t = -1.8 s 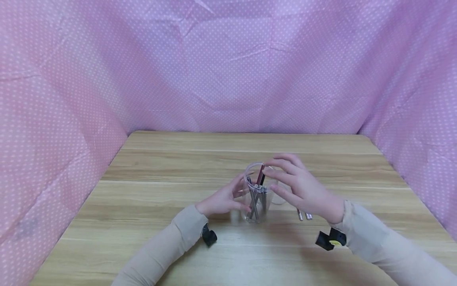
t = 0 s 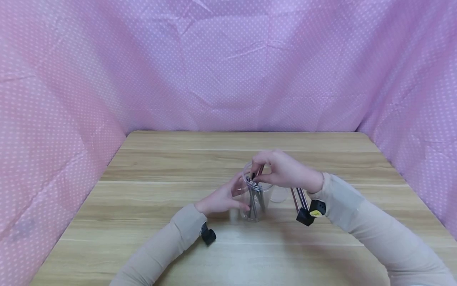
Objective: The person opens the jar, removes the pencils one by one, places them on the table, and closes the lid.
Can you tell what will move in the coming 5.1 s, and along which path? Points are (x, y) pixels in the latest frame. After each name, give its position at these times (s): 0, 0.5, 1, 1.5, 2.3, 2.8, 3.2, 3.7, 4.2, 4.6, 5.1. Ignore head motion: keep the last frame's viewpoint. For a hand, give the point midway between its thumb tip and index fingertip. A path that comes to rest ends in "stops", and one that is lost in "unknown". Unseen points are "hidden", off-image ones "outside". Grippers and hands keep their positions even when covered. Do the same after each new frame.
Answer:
black striped pencil: (253, 193) (254, 180) (263, 158) (270, 146) (286, 143) (299, 153) (307, 164) (313, 177) (313, 182) (312, 183) (309, 185)
right hand: (254, 180) (254, 161) (266, 130) (282, 112) (303, 117) (309, 123) (310, 134) (306, 147) (305, 156) (305, 158) (300, 162)

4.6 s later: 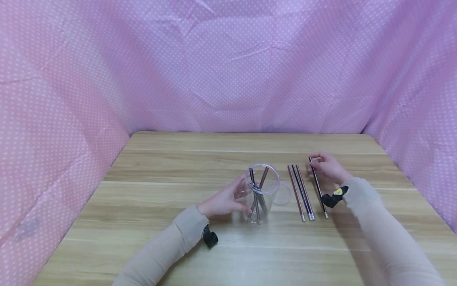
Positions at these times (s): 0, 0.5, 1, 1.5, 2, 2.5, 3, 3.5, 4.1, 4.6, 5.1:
black striped pencil: (318, 187) (316, 188) (312, 189) (311, 189) (312, 189) (313, 189) (312, 191) (319, 211) stops
right hand: (310, 161) (306, 164) (302, 167) (300, 167) (300, 168) (301, 167) (302, 166) (293, 154) (273, 158) (273, 167) (272, 174)

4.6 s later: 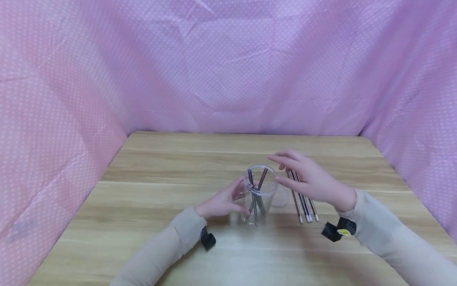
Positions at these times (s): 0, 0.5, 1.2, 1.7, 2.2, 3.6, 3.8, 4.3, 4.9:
red striped pencil: (258, 191) (258, 191) (258, 191) (258, 191) (257, 192) (254, 197) (254, 197) (253, 196) (257, 181)
right hand: (271, 169) (270, 175) (268, 179) (268, 179) (265, 178) (256, 184) (256, 185) (254, 183) (260, 160)

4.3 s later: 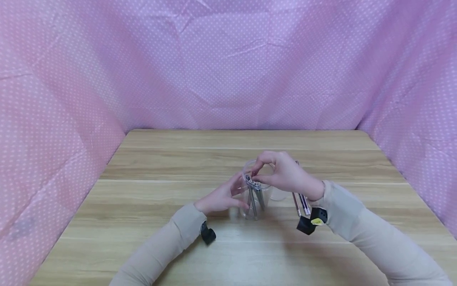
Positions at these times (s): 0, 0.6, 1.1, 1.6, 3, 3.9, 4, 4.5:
red striped pencil: (251, 191) (254, 176) (265, 159) (269, 154) (292, 151) (298, 183) (301, 182) (319, 182)
right hand: (252, 178) (258, 155) (273, 134) (281, 126) (306, 122) (293, 150) (295, 150) (307, 154)

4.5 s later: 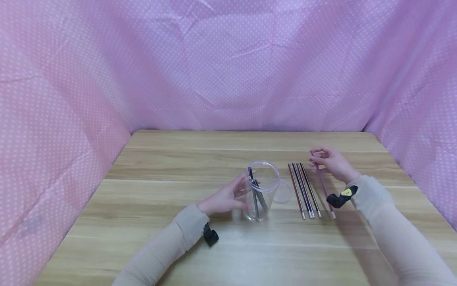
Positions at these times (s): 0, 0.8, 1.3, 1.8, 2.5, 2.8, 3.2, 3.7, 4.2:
red striped pencil: (323, 184) (324, 185) (322, 184) (320, 186) (316, 187) (316, 187) (316, 191) stops
right hand: (311, 156) (312, 160) (311, 160) (307, 166) (305, 166) (305, 166) (307, 163) (302, 155) (293, 152)

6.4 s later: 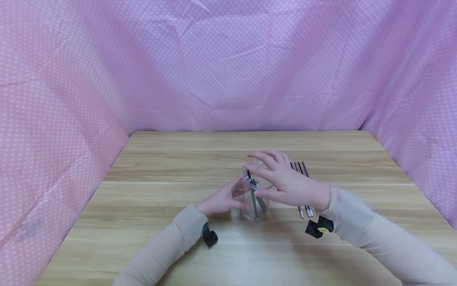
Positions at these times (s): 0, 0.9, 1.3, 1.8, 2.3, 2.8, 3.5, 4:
dark blue striped pencil: (252, 193) (252, 193) (256, 195) (258, 194) (257, 195) (255, 195) (256, 190) (263, 166)
right hand: (247, 180) (247, 179) (252, 178) (257, 179) (253, 178) (251, 178) (249, 171) (264, 140)

